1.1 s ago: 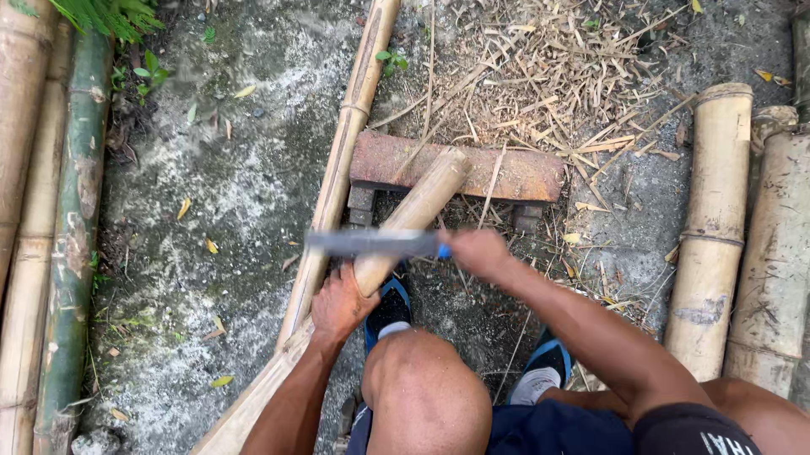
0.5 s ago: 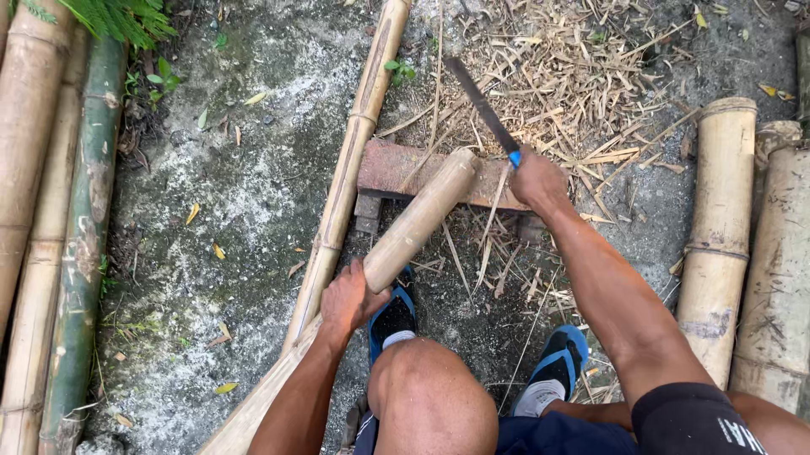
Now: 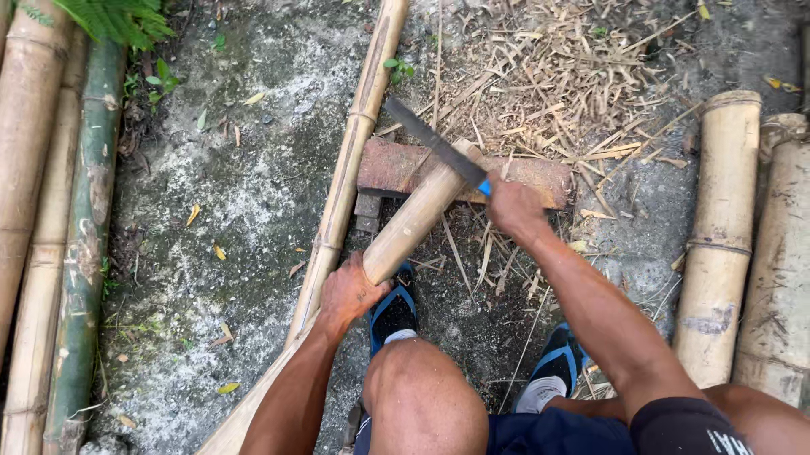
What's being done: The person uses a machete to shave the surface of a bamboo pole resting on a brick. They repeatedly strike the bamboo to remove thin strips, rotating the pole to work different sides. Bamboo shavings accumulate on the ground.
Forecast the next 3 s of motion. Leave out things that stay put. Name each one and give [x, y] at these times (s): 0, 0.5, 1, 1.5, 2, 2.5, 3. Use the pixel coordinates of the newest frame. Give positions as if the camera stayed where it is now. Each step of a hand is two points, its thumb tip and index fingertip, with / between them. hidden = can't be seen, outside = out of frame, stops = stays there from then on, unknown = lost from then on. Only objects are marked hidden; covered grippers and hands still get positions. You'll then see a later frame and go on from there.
machete with blue handle: [443, 150] [487, 121] [420, 177] [421, 178] [398, 219] [387, 231] [505, 180]
right hand: [497, 194]/[499, 193] [522, 174]/[526, 163] [482, 211]/[475, 204] [476, 226]/[476, 219] [469, 224]/[470, 220] [461, 226]/[458, 223] [505, 241]/[516, 233]

